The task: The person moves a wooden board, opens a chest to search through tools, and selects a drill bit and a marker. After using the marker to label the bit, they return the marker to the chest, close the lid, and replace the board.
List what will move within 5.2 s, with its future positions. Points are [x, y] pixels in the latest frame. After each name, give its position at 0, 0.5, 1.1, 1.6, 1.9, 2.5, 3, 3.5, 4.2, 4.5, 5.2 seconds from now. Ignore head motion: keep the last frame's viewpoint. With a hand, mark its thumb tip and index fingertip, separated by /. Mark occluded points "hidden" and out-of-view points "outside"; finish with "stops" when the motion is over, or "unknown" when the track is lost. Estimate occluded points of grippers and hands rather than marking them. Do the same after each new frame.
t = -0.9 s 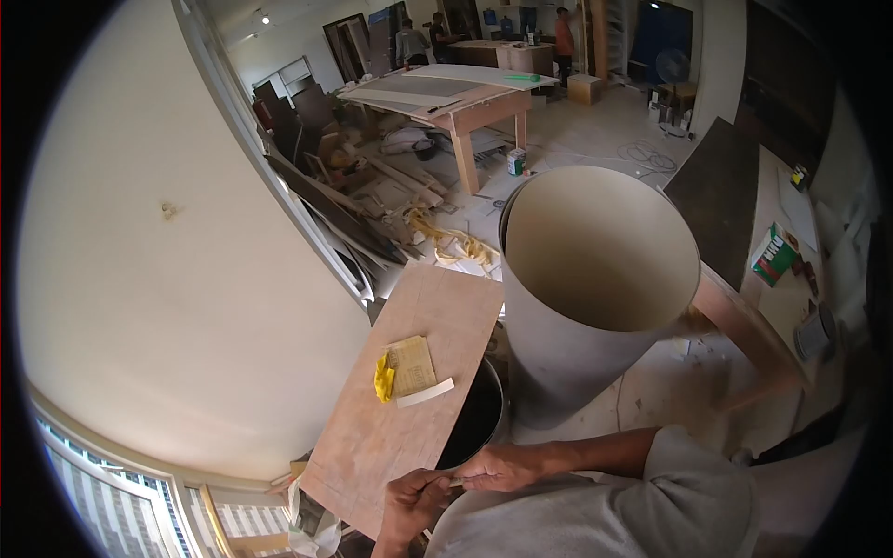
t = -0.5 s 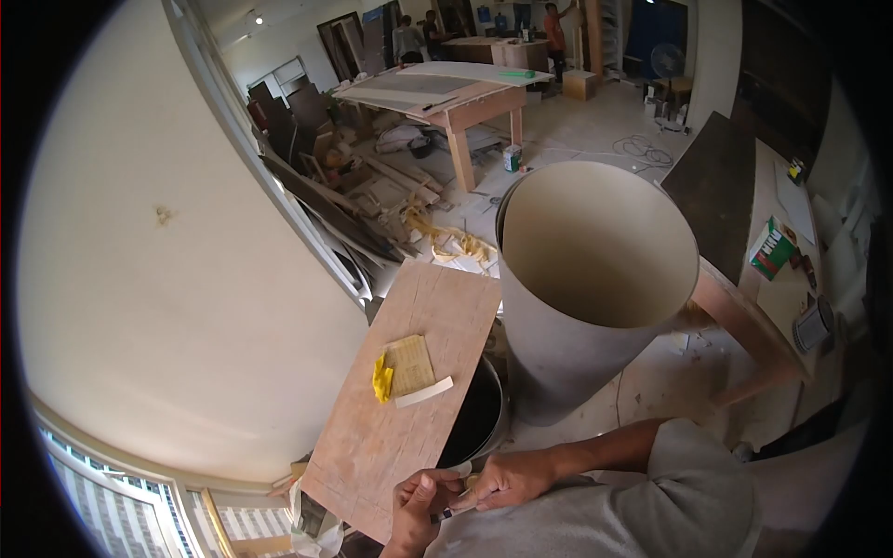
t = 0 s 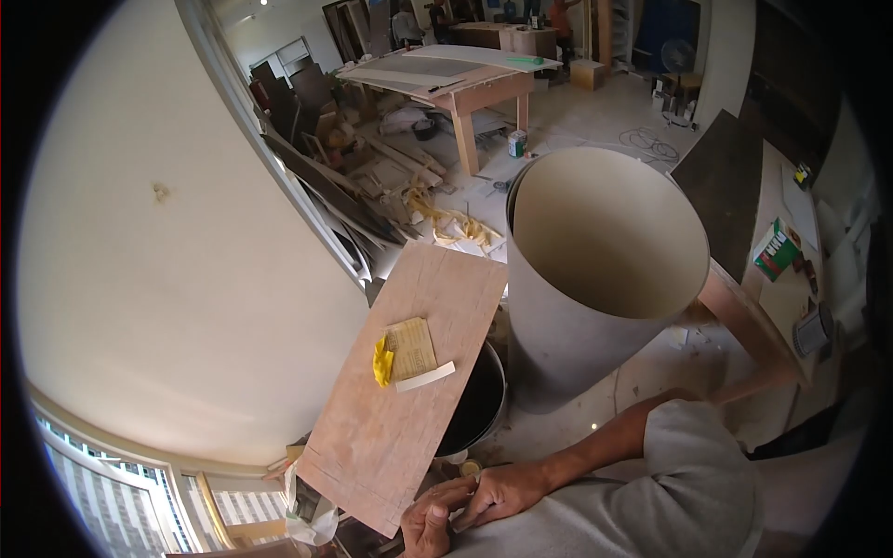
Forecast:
marker pen: [455, 515] [453, 482] outside outside hidden hidden hidden hidden hidden hidden hidden
left hand: [436, 506]/[466, 487] [454, 495]/[450, 474] outside outside outside outside outside unknown
right hand: [475, 529]/[458, 530] [466, 483]/[460, 473] [410, 480]/[402, 463] [423, 480]/[419, 465] [423, 486]/[422, 471] [403, 506]/[400, 491] [421, 512]/[421, 493] [450, 506]/[449, 485] [468, 503]/[460, 488] [461, 514]/[450, 501] [459, 506]/[448, 496]

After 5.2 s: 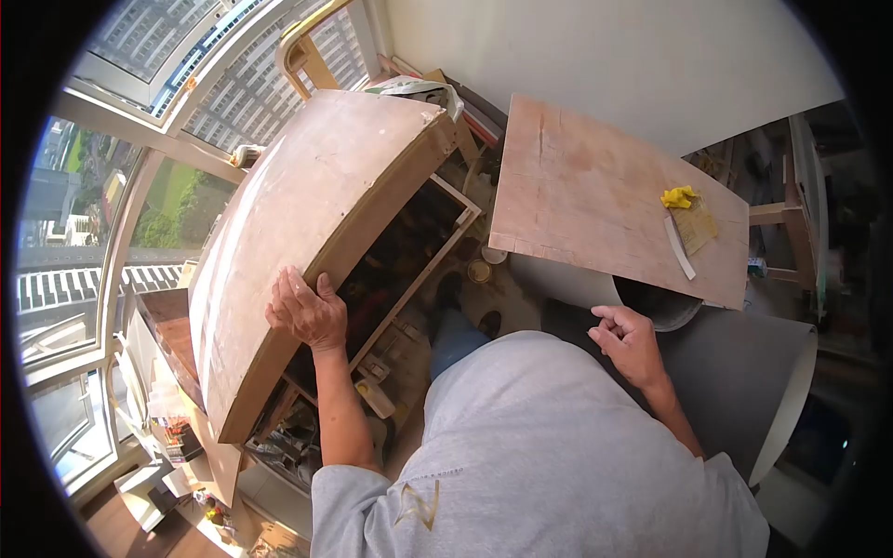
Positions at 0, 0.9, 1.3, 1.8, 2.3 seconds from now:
wooden tool chest lid: [310, 234] [327, 257] [348, 257] [512, 222] hidden
left hand: [322, 273]/[291, 265] [376, 304]/[356, 294] [410, 300]/[394, 289] [607, 208]/[612, 197] [662, 173]/[656, 167]
right hand: [593, 333]/[595, 313] [600, 331]/[602, 311] [644, 356]/[647, 338] [638, 378]/[642, 368] [675, 429]/[680, 407]

